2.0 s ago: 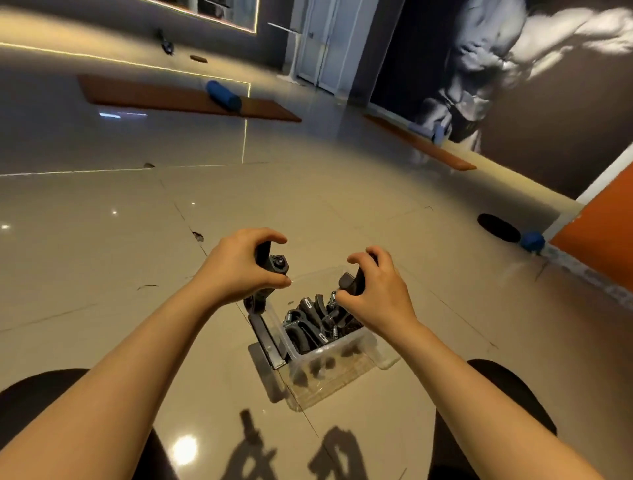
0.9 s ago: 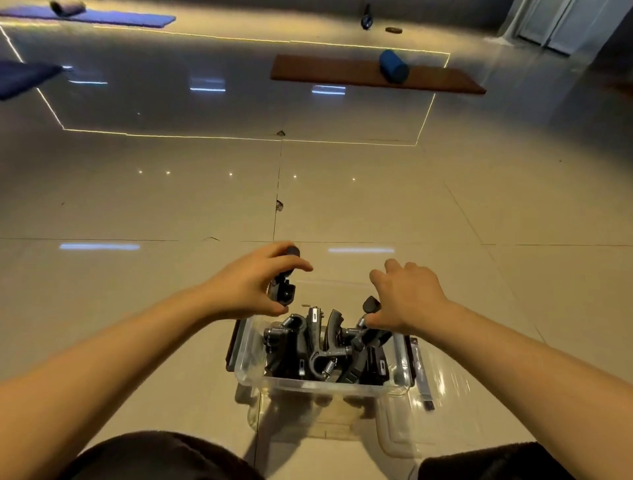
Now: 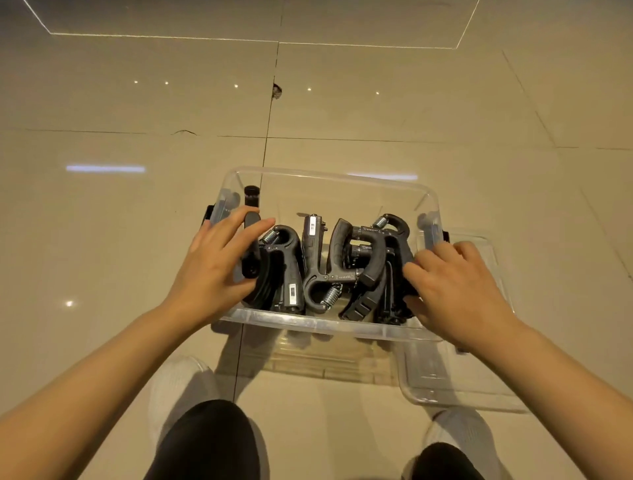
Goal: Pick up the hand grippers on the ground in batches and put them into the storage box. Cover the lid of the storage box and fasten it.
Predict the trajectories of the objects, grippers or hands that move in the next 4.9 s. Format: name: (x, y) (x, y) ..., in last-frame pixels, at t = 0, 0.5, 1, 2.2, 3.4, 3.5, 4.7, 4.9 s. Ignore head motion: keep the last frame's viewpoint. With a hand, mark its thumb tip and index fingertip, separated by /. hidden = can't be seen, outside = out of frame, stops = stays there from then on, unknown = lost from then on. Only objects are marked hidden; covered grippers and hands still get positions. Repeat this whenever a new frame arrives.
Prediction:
black hand gripper: (251, 238) (246, 227) (267, 221) (265, 255) (273, 257) (273, 257) (273, 257) hidden
clear box lid with black handle: (460, 327) (460, 327) (460, 327) (460, 327) (460, 327) (452, 317) (480, 175) (374, 212)
left hand: (265, 277)/(273, 218) (259, 272)/(264, 214) (260, 272)/(301, 238) (278, 311)/(260, 283) (412, 352)/(416, 295) (415, 352)/(418, 294) (418, 313)/(425, 256) (332, 268)/(329, 211)
right hand: (423, 305)/(424, 288) (382, 306)/(366, 292) (360, 302)/(350, 275) (288, 305)/(270, 273) (516, 340)/(538, 323) (509, 349)/(531, 331) (518, 256)/(526, 223) (422, 302)/(407, 273)

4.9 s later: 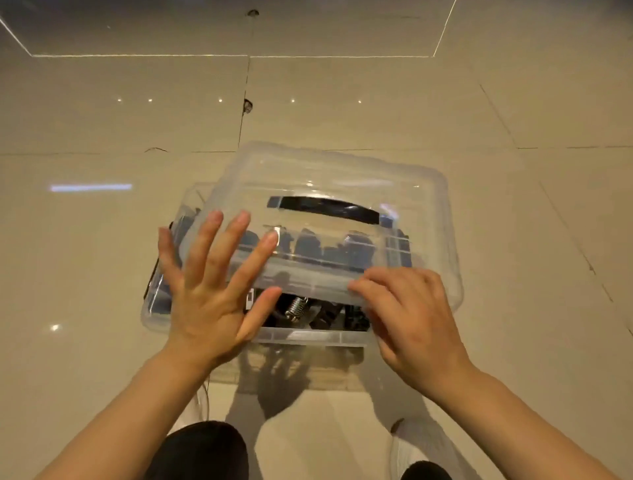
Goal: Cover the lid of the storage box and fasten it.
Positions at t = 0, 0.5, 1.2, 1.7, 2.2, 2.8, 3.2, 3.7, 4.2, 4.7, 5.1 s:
clear plastic storage box: (277, 287) (277, 287) (277, 287) (277, 287) (277, 287) (277, 287) (277, 287) (277, 268) (270, 297) outside outside
clear box lid with black handle: (326, 220) (280, 254) (282, 257) (282, 255) (282, 255) (282, 255) (282, 255) (276, 251) (281, 278) outside outside
left hand: (277, 277)/(269, 222) (241, 318)/(230, 275) (360, 303)/(352, 243) (363, 303)/(356, 242) (259, 257)/(247, 212) (169, 276)/(132, 249) (161, 276)/(149, 251) (236, 281)/(224, 237) (237, 306)/(247, 240) outside outside
right hand: (370, 305)/(353, 277) (319, 342)/(311, 316) (391, 277)/(421, 261) (386, 292)/(411, 253) (310, 283)/(321, 234) (191, 308)/(200, 270) (189, 310)/(197, 270) (270, 266)/(293, 242) (270, 268)/(308, 250) outside outside

